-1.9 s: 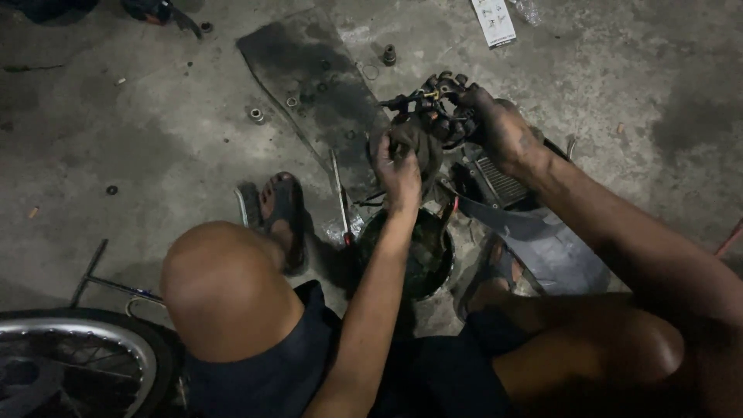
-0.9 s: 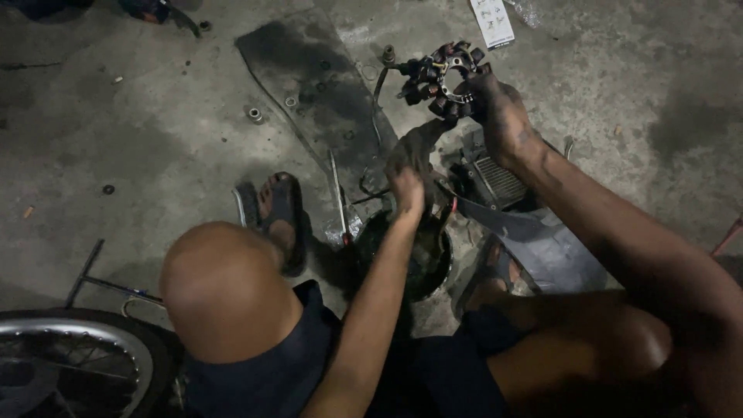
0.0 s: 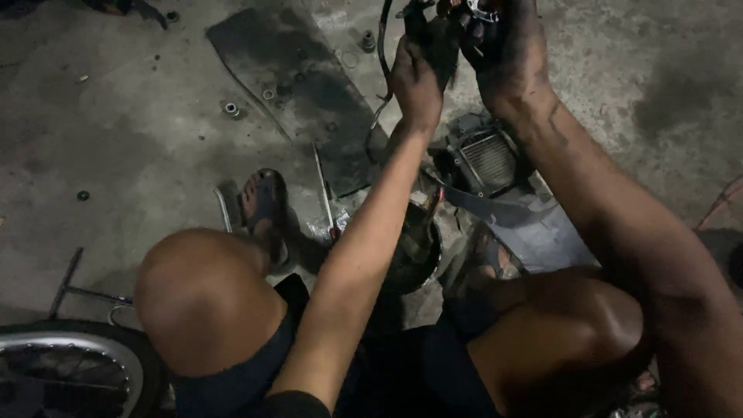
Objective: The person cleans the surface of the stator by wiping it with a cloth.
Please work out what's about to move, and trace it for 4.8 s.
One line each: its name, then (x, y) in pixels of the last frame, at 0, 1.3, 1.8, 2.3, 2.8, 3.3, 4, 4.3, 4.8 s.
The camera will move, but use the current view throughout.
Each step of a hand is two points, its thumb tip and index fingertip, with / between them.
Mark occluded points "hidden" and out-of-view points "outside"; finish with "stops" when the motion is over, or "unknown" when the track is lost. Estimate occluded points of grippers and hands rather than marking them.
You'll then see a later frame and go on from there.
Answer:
round stator with copper coils: (476, 14) (146, 64) (290, 127) (414, 183) (406, 216) (344, 162) (418, 213) (411, 211) (418, 195)
dirty grey-green cloth: (434, 44) (290, 150) (290, 150) (290, 150) (411, 220) (431, 158) (541, 209) (549, 222) (481, 230)
left hand: (416, 55)/(405, 32) (86, 45)/(152, 21) (31, 3)/outside (342, 145)/(395, 138) (326, 205)/(405, 174) (271, 150)/(334, 131) (320, 171)/(412, 144) (299, 179)/(423, 149) (341, 166)/(423, 143)

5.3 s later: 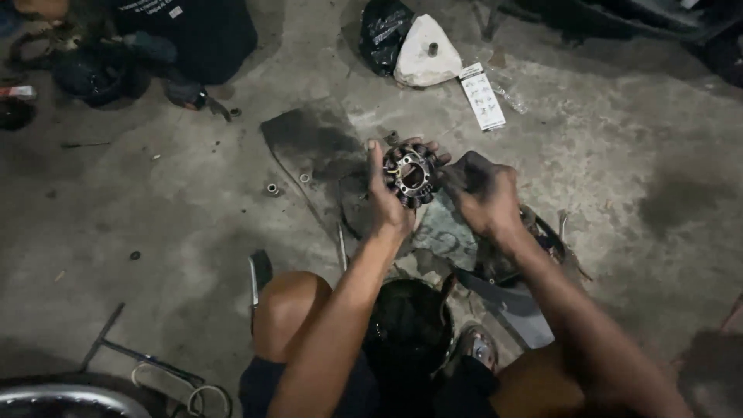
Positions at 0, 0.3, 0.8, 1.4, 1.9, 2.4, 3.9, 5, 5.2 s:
round stator with copper coils: (411, 174) (418, 181) (437, 207) (435, 202) (426, 187) (422, 171) (411, 178) (415, 174) (412, 169)
dirty grey-green cloth: (450, 221) (450, 219) (501, 258) (484, 253) (467, 230) (500, 200) (440, 187) (444, 224) (447, 212)
left hand: (374, 144)/(422, 141) (378, 136)/(394, 148) (401, 168)/(459, 178) (395, 163)/(458, 173) (384, 157)/(392, 151) (368, 142)/(437, 140) (393, 146)/(396, 159) (380, 158)/(396, 148) (385, 160)/(397, 153)
right hand: (439, 181)/(447, 179) (451, 173)/(460, 170) (465, 228)/(471, 211) (474, 204)/(474, 198) (451, 172)/(454, 174) (519, 147)/(519, 149) (441, 188)/(437, 169) (440, 169)/(443, 165) (428, 173)/(434, 157)

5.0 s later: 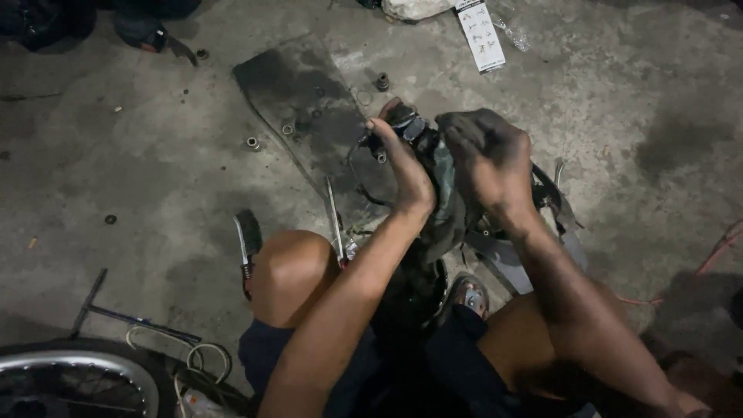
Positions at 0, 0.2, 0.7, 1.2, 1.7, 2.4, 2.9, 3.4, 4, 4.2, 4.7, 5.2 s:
round stator with copper coils: (409, 134) (404, 128) (416, 119) (427, 116) (418, 120) (406, 116) (427, 129) (425, 129) (432, 125) (433, 130) (417, 111) (445, 144)
dirty grey-green cloth: (441, 192) (444, 177) (485, 164) (454, 201) (453, 177) (438, 189) (452, 188) (456, 188) (480, 197) (468, 188) (520, 166) (486, 101)
left hand: (366, 116)/(385, 101) (373, 117)/(387, 107) (380, 92)/(407, 76) (394, 88)/(440, 59) (377, 79)/(425, 90) (372, 85)/(402, 88) (422, 86)/(422, 96) (449, 105)/(431, 106) (474, 131)/(442, 121) (479, 137)/(447, 124) (429, 100)/(411, 99) (472, 145)/(447, 127)
right hand: (439, 131)/(443, 125) (425, 136)/(432, 116) (541, 72)/(523, 73) (441, 129)/(451, 154) (423, 148)/(448, 123) (441, 131)/(452, 129) (451, 127)/(472, 120) (462, 117)/(471, 105) (473, 121)/(473, 115) (475, 111)/(479, 126) (560, 96)/(555, 119) (524, 68)/(513, 86)

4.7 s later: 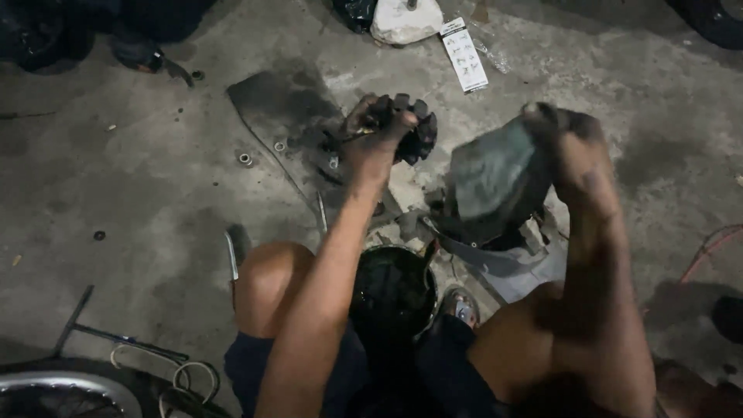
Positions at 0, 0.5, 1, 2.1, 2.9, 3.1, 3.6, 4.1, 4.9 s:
round stator with copper coils: (401, 125) (428, 155) (417, 155) (420, 145) (419, 150) (423, 151) (418, 147) (417, 146) (407, 147)
dirty grey-green cloth: (497, 174) (463, 116) (424, 120) (428, 119) (416, 125) (423, 125) (454, 128) (433, 114) (430, 126)
left hand: (410, 115)/(395, 115) (451, 156)/(430, 140) (428, 123)/(420, 146) (442, 162)/(430, 148) (441, 186)/(430, 167) (452, 173)/(439, 151) (408, 83)/(401, 103) (381, 95)/(395, 147) (371, 93)/(393, 137)
right hand: (528, 110)/(526, 131) (495, 86)/(487, 102) (432, 150)/(442, 151) (441, 118)/(451, 126) (444, 115)/(443, 124) (454, 107)/(451, 116) (463, 101)/(464, 103) (451, 111)/(451, 123) (420, 134)/(432, 127)

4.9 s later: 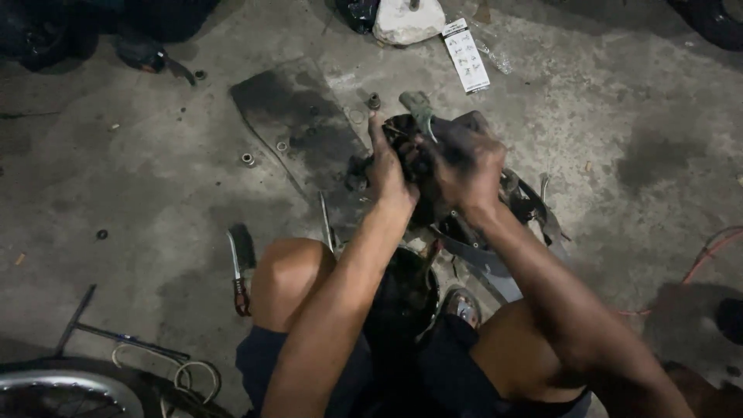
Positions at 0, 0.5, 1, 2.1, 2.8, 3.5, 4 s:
round stator with copper coils: (411, 149) (407, 139) (417, 131) (417, 120) (424, 116) (401, 125) (406, 132)
dirty grey-green cloth: (434, 128) (459, 166) (443, 191) (442, 187) (451, 179) (460, 165) (459, 155)
left hand: (376, 93)/(397, 138) (342, 115)/(387, 122) (346, 109)/(391, 117) (366, 105)/(383, 109) (416, 100)/(402, 95) (409, 85)/(384, 115) (420, 103)/(371, 126)
right hand: (424, 136)/(436, 128) (453, 104)/(468, 95) (427, 126)/(439, 133) (439, 119)/(448, 121) (426, 128)/(438, 123) (463, 132)/(472, 100) (460, 133)/(457, 117)

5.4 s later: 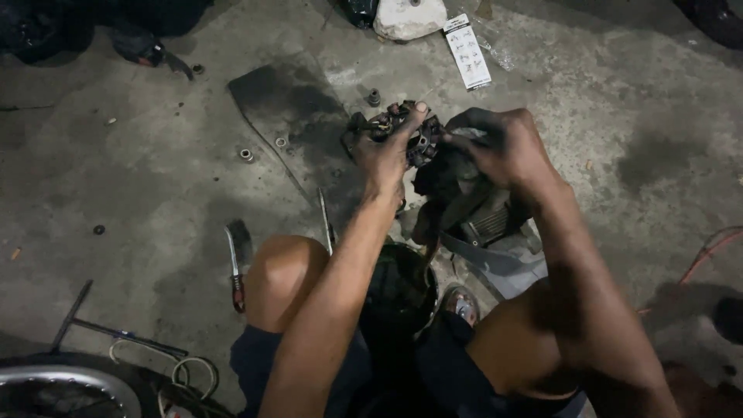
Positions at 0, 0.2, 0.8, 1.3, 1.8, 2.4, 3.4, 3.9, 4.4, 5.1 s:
round stator with copper coils: (407, 134) (410, 133) (410, 139) (408, 141) (410, 136) (412, 134) (409, 131) (392, 132) (387, 129) (393, 133)
dirty grey-green cloth: (453, 180) (456, 175) (446, 181) (443, 186) (453, 175) (456, 175) (486, 138) (436, 164) (465, 147) (451, 147)
left hand: (422, 108)/(391, 126) (433, 109)/(406, 124) (435, 114)/(411, 126) (437, 117)/(415, 129) (428, 107)/(410, 124) (417, 109)/(394, 122) (404, 99)/(404, 115) (392, 110)/(385, 127) (386, 98)/(380, 119) (392, 95)/(388, 115)
right hand: (443, 141)/(451, 133) (464, 145)/(459, 132) (450, 146)/(443, 132) (443, 150)/(439, 133) (448, 135)/(453, 119) (452, 143)/(453, 128) (530, 77)/(520, 83) (422, 142)/(435, 136) (478, 93)/(494, 99) (451, 100)/(464, 101)

